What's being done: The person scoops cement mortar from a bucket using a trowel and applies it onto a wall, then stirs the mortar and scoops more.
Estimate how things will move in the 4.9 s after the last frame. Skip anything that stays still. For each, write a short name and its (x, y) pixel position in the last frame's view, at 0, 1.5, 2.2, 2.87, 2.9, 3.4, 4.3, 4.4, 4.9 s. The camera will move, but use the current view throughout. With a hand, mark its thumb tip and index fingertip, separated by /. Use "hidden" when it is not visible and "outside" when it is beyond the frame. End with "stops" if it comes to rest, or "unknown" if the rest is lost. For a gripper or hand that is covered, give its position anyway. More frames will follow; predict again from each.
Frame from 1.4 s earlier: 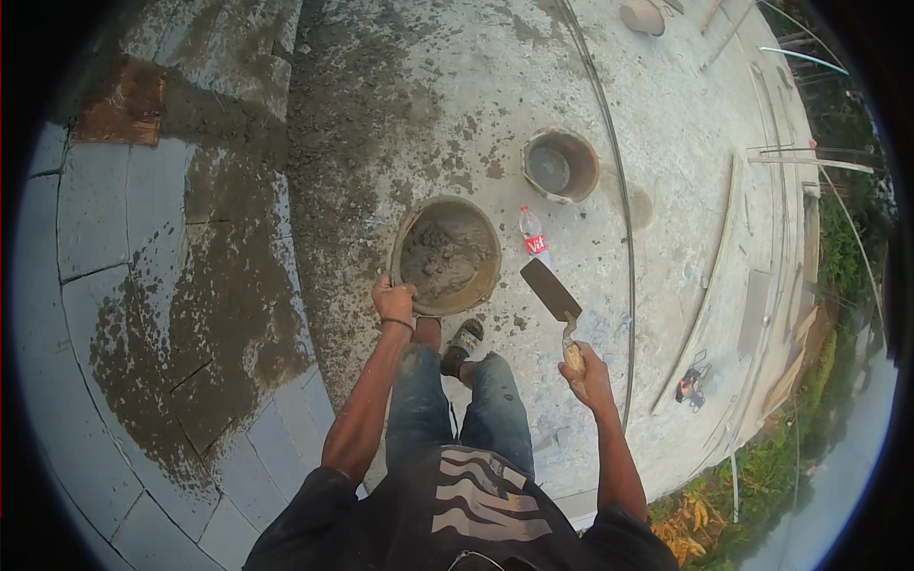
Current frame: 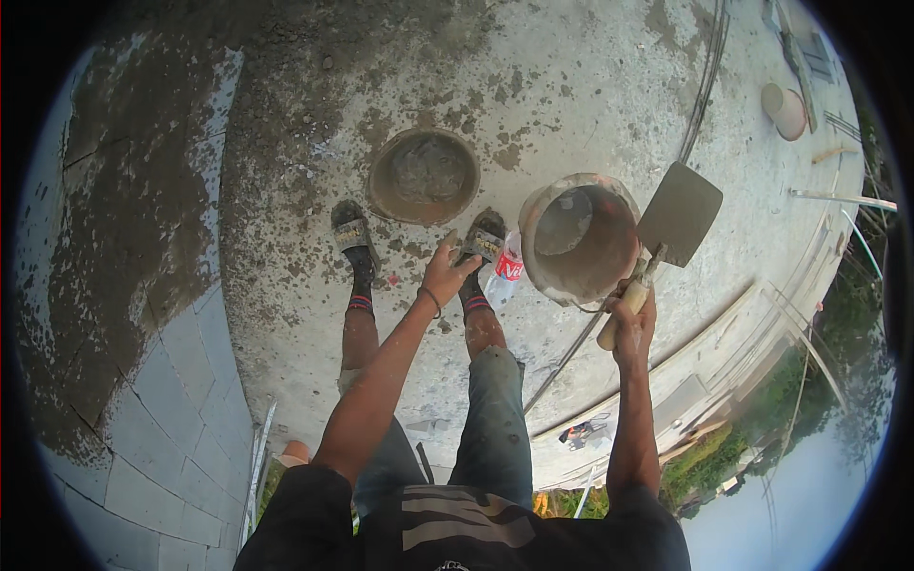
cement-stained water bucket: (580, 240) (412, 263) (588, 206) (565, 197) stops
wooden-handled trowel: (661, 250) (475, 218) (607, 196) (458, 173) (450, 177) (439, 196) (446, 214) (433, 220) (409, 189)
left hand: (476, 255)/(454, 230) (394, 311)/(385, 302) (374, 366)/(345, 338) (336, 357)/(312, 331) (333, 359)/(309, 333) unknown
right hand: (614, 301)/(624, 281) (466, 319)/(466, 281) (590, 245)/(598, 228) (448, 192)/(457, 185) (447, 196)/(454, 190) (434, 233)/(444, 218) (445, 210)/(442, 215) (439, 216)/(434, 221) (423, 210)/(412, 221)

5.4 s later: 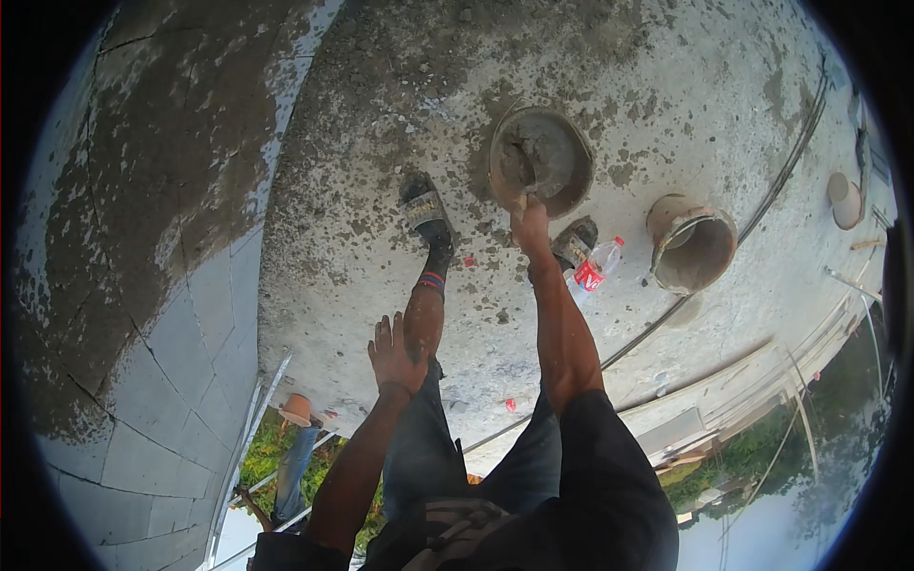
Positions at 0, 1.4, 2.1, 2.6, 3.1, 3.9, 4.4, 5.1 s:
wooden-handled trowel: (530, 183) (534, 151) (533, 182) (547, 183) (522, 169) (555, 198) (560, 161) (501, 174)
right hand: (515, 202)/(522, 195) (536, 173)/(539, 168) (533, 214)/(538, 207) (533, 202)/(537, 204) (537, 172)/(523, 175) (551, 231)/(556, 218) (553, 185)/(561, 182) (515, 190)/(503, 186)

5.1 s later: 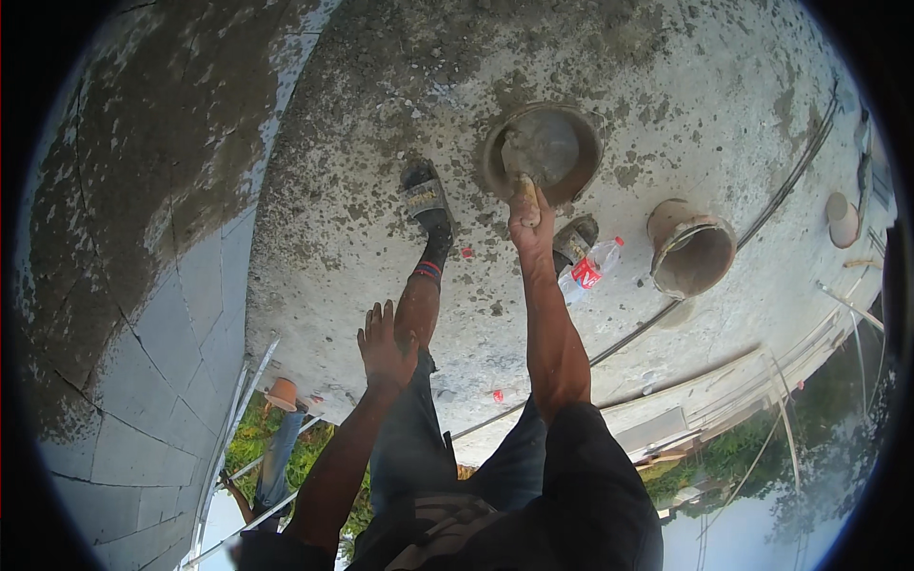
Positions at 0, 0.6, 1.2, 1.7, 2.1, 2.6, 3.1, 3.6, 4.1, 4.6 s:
wooden-handled trowel: (523, 168) (569, 130) (547, 174) (552, 191) (531, 147) (539, 187) (560, 182) (576, 186) (554, 210) (558, 199)
right hand: (536, 186)/(524, 181) (546, 159)/(553, 159) (538, 210)/(539, 210) (553, 215)/(559, 210) (546, 184)/(559, 177) (537, 217)/(541, 216) (557, 200)/(560, 191) (558, 207)/(567, 202) (552, 228)/(546, 225) (544, 241)/(562, 224)

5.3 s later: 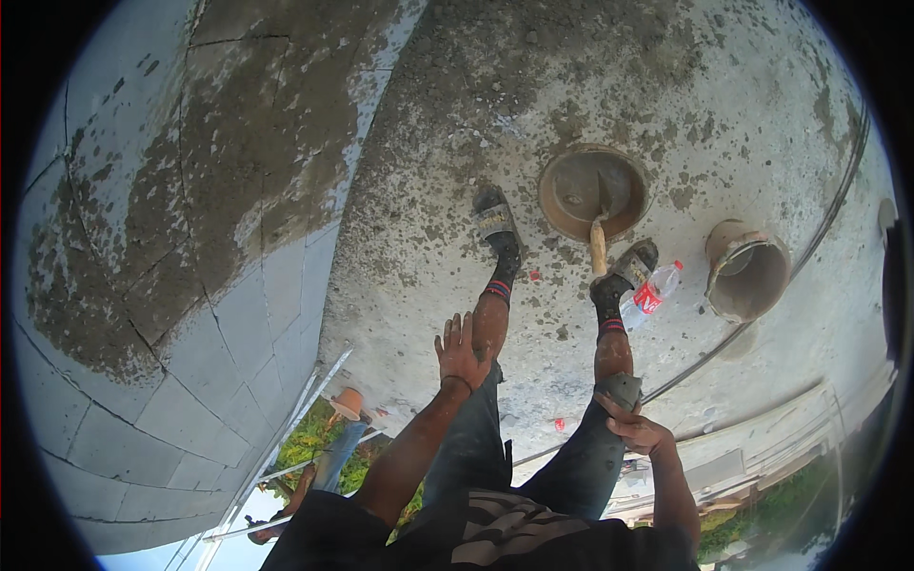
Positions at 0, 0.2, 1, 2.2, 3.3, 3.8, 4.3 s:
wooden-handled trowel: (600, 217) (600, 217) (624, 195) (604, 211) (617, 197) (610, 210) (614, 225)
left hand: (489, 346)/(466, 313) (478, 346)/(455, 314) (472, 335)/(452, 303) (476, 341)/(458, 307) (485, 340)/(467, 307) unknown
right hand: (608, 422)/(603, 398) (592, 325)/(620, 304) (618, 228)/(627, 210) (596, 215)/(593, 216) (602, 218)/(604, 213) (598, 234)/(603, 231) (599, 256)/(604, 246)

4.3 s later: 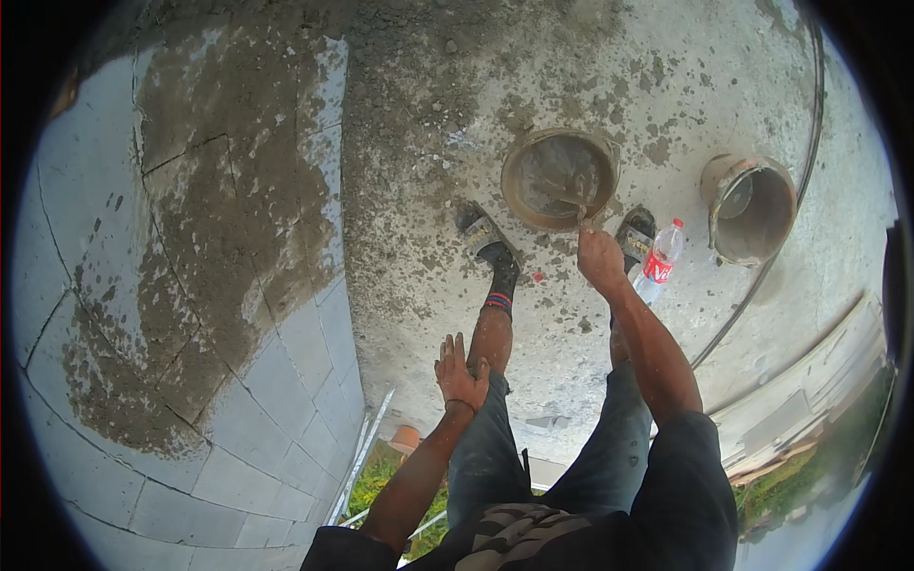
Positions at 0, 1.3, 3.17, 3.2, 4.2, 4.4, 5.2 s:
mortar bucket: (558, 178) (569, 204) (272, 407) (273, 409) (288, 424) (283, 420) (285, 395)
wooden-handled trowel: (577, 208) (630, 210) (312, 417) (319, 422) (293, 463) (285, 469) (114, 254)
left hand: (483, 361)/(456, 333) (520, 228)/(523, 203) (287, 415)/(279, 391) (286, 416)/(278, 391) (287, 420)/(279, 400) (284, 417)/(275, 398) (289, 407)/(281, 383)
right hand: (583, 242)/(586, 231) (625, 213)/(634, 199) (340, 459)/(342, 437) (348, 467)/(352, 444) (317, 494)/(323, 477) (315, 503)/(315, 484) (168, 300)/(160, 275)

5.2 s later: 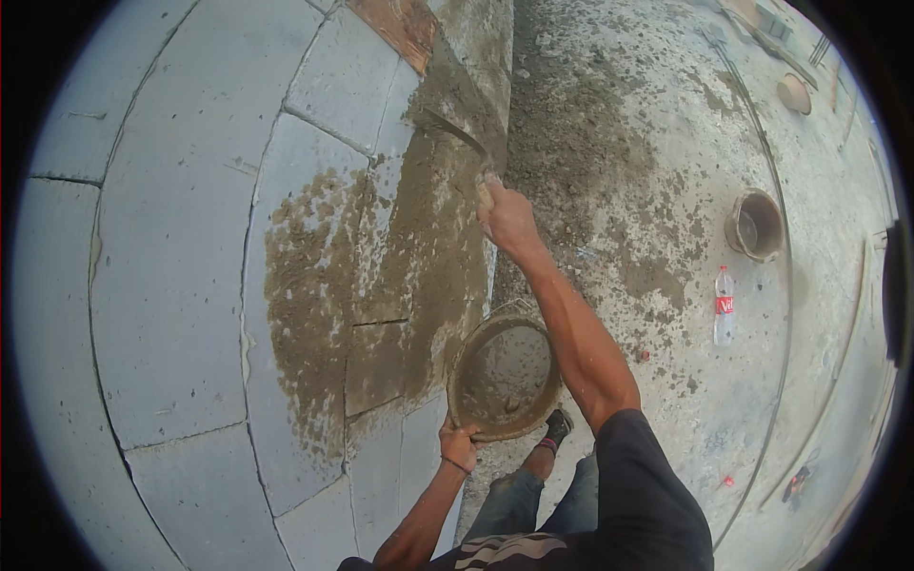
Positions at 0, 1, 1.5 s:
wooden-handled trowel: (473, 150) (529, 366) (727, 247)
left hand: (476, 427)/(468, 402) (469, 411)/(462, 388) (458, 433)/(450, 406)
right hand: (483, 206)/(490, 186) (570, 406)/(562, 398) (693, 292)/(709, 272)

